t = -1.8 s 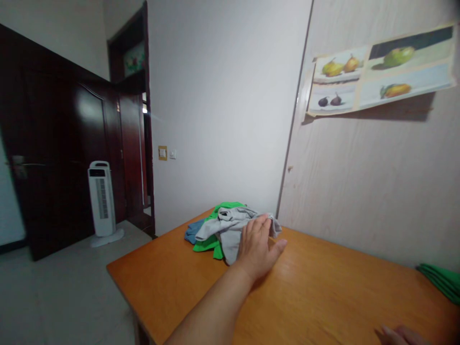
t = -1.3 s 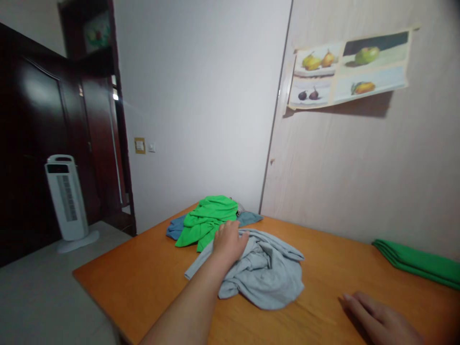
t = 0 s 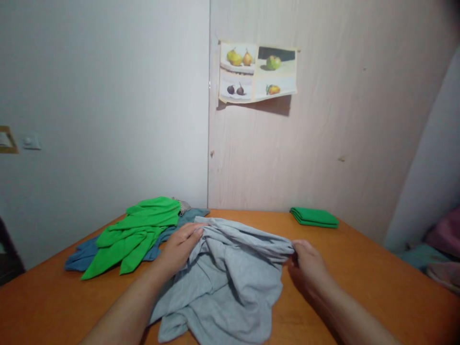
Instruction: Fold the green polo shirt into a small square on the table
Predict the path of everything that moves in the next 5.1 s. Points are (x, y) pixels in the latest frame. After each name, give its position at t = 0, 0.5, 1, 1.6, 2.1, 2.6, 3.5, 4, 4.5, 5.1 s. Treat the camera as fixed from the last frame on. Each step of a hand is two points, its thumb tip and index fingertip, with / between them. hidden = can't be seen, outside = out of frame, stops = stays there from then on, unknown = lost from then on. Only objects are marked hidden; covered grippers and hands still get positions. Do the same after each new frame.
gray polo shirt: (224, 278) (229, 282) (226, 286) (224, 287) (217, 284) (243, 292) (262, 284) (263, 287) (257, 293) (249, 314)
left hand: (205, 231)/(211, 228) (206, 232)/(212, 228) (194, 229)/(194, 240) (198, 247)/(193, 247) (192, 235)/(192, 236) (202, 256)/(202, 257) (223, 264)/(231, 253) (234, 273)/(242, 265) (228, 261)/(239, 259) (213, 232)/(211, 232)
right hand: (295, 243)/(293, 252) (297, 243)/(296, 249) (286, 249)/(284, 243) (266, 272)/(264, 276) (262, 296)/(255, 295) (275, 269)/(271, 270) (279, 250)/(268, 254) (284, 246)/(274, 247) (287, 251)/(271, 248) (279, 252)/(277, 253)

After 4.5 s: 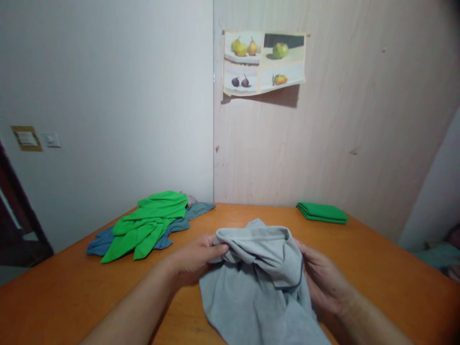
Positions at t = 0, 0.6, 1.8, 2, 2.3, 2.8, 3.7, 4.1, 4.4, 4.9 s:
gray polo shirt: (259, 281) (251, 300) (246, 306) (246, 304) (246, 305) (246, 305) (246, 309) (245, 307) (247, 311) (247, 315)
left hand: (231, 250)/(242, 249) (217, 224)/(215, 224) (246, 277)/(245, 280) (253, 279)/(245, 277) (252, 275)/(247, 274) (254, 278)/(249, 278) (253, 279)/(249, 282) (249, 278)/(247, 278) (251, 277)/(248, 277) (254, 277)/(249, 279)
right hand: (289, 243)/(274, 240) (282, 244)/(281, 246) (258, 269)/(261, 270) (259, 268)/(261, 272) (258, 272)/(258, 273) (257, 277)/(258, 277) (260, 280)/(259, 282) (261, 281)/(257, 285) (260, 278)/(258, 282) (260, 278)/(258, 281)

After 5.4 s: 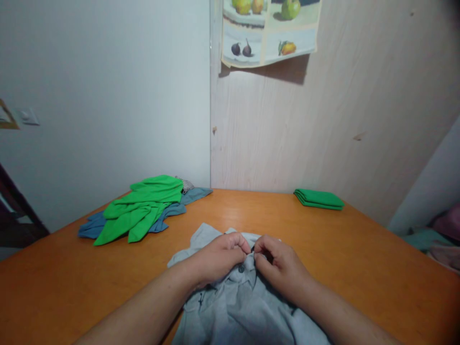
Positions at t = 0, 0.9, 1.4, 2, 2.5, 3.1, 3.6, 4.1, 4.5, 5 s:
gray polo shirt: (243, 294) (249, 287) (248, 278) (244, 281) (244, 285) (246, 296) (244, 288) (246, 287) stops
left hand: (245, 259)/(249, 257) (239, 266)/(236, 274) (239, 257)/(240, 255) (236, 258)/(243, 257) (239, 262)/(243, 257) (239, 263)/(243, 261) (246, 255)/(247, 255) (249, 255)/(251, 262) (245, 258)/(250, 262) (228, 258)/(237, 244)
right hand: (261, 258)/(257, 259) (271, 236)/(273, 239) (271, 235)/(271, 231) (255, 252)/(253, 259) (254, 251)/(252, 256) (259, 264)/(257, 270) (253, 257)/(256, 262) (254, 251)/(255, 260) (257, 245)/(263, 256) (270, 231)/(271, 245)

